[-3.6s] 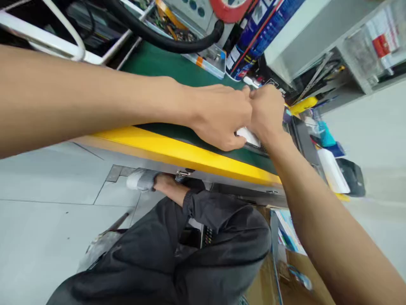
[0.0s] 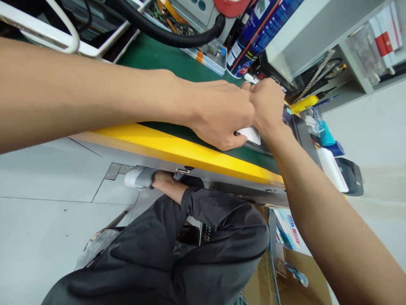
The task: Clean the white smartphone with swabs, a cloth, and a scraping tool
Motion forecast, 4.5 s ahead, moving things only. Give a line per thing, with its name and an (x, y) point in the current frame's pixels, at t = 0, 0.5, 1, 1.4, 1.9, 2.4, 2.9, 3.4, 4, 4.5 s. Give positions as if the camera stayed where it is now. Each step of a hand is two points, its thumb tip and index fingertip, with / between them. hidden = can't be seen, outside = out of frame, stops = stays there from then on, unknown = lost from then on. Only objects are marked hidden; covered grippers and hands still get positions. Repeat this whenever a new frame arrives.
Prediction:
white smartphone: (250, 134) (251, 132) (252, 131) (253, 132) (251, 116) (252, 119) (249, 135) (250, 133) stops
right hand: (247, 84)/(246, 100) (251, 76)/(248, 89) (250, 75)/(246, 89) (248, 83)/(247, 102) (249, 101)/(253, 124) (249, 100)/(247, 121) (250, 93)/(245, 112) (249, 84)/(247, 103) (249, 81)/(247, 98) (251, 78)/(246, 92)

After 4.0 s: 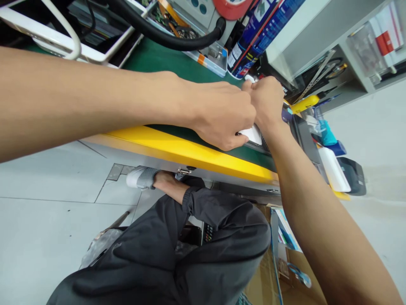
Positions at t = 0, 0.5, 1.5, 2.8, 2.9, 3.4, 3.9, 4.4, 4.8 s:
white smartphone: (252, 134) (253, 133) (253, 132) (252, 115) (252, 115) (251, 119) (260, 117) (264, 119) (265, 121)
left hand: (245, 135)/(228, 129) (247, 136)/(228, 129) (247, 137)/(229, 132) (244, 137)/(229, 133) (246, 137)/(230, 133) (246, 139)/(227, 134) (250, 137)/(229, 133) (252, 138)/(231, 134) (254, 139)/(231, 133)
right hand: (250, 82)/(248, 99) (251, 80)/(247, 93) (247, 85)/(248, 100) (251, 111)/(250, 132) (252, 110)/(249, 130) (254, 93)/(248, 113) (255, 81)/(250, 93) (255, 77)/(253, 84) (258, 87)/(253, 96)

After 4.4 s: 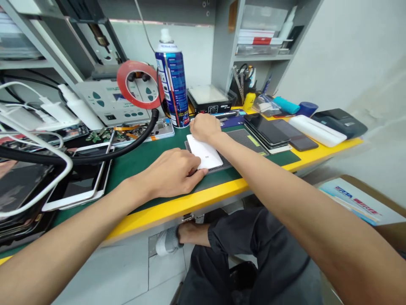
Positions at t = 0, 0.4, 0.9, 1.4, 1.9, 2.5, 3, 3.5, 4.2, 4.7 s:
white smartphone: (204, 152) (205, 154) (201, 150) (202, 156) (203, 151) (201, 149) (202, 149) (203, 135) (200, 135) (201, 147)
left hand: (204, 171)/(190, 178) (206, 171)/(189, 177) (205, 171)/(189, 176) (204, 170)/(191, 175) (203, 170)/(192, 175) (202, 170)/(186, 176) (203, 170)/(184, 174) (206, 160)/(189, 157) (201, 148)/(199, 135) (192, 109)/(198, 122)
right hand: (193, 121)/(198, 122) (197, 128)/(201, 132) (202, 142)/(210, 148) (189, 136)/(198, 143) (179, 121)/(190, 131) (216, 109)/(222, 123) (184, 112)/(193, 132) (192, 99)/(196, 114) (192, 100)/(188, 121) (194, 105)/(189, 115)

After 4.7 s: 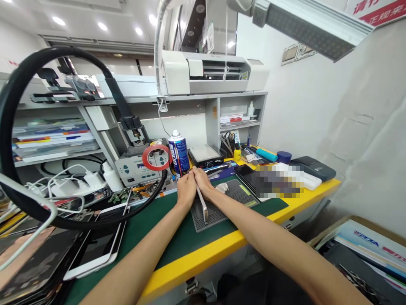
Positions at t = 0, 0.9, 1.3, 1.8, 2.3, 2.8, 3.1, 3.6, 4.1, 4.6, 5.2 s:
white and blue toothbrush: (216, 169) (216, 169) hidden hidden hidden (207, 174) (206, 163) (214, 172) (207, 176) (209, 181) (208, 176)
right hand: (194, 166)/(191, 174) (199, 165)/(194, 175) (203, 161)/(198, 171) (216, 161)/(212, 164) (209, 174)/(208, 172) (207, 175)/(205, 175) (205, 163)/(201, 161) (205, 167)/(216, 175) (204, 169)/(213, 177) (203, 175)/(213, 181) (202, 168)/(213, 178)

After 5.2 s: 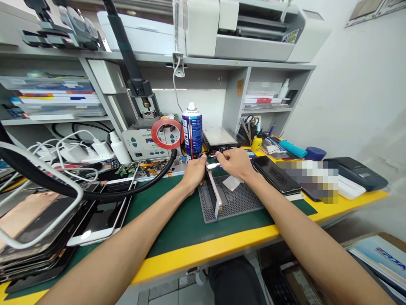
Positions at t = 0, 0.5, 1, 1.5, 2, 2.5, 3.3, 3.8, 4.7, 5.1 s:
right hand: (217, 153)/(228, 166) (217, 152)/(227, 168) (217, 161)/(229, 168) (217, 150)/(229, 164) (219, 162)/(230, 167) (219, 150)/(228, 164) (221, 159)/(229, 167) (220, 156)/(227, 166) (220, 153)/(226, 164) (221, 161)/(228, 169)

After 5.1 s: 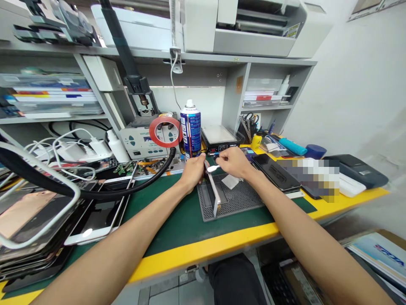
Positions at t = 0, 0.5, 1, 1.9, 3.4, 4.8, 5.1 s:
right hand: (220, 160)/(227, 167) (220, 151)/(226, 163) (219, 160)/(228, 167) (219, 157)/(228, 165) stops

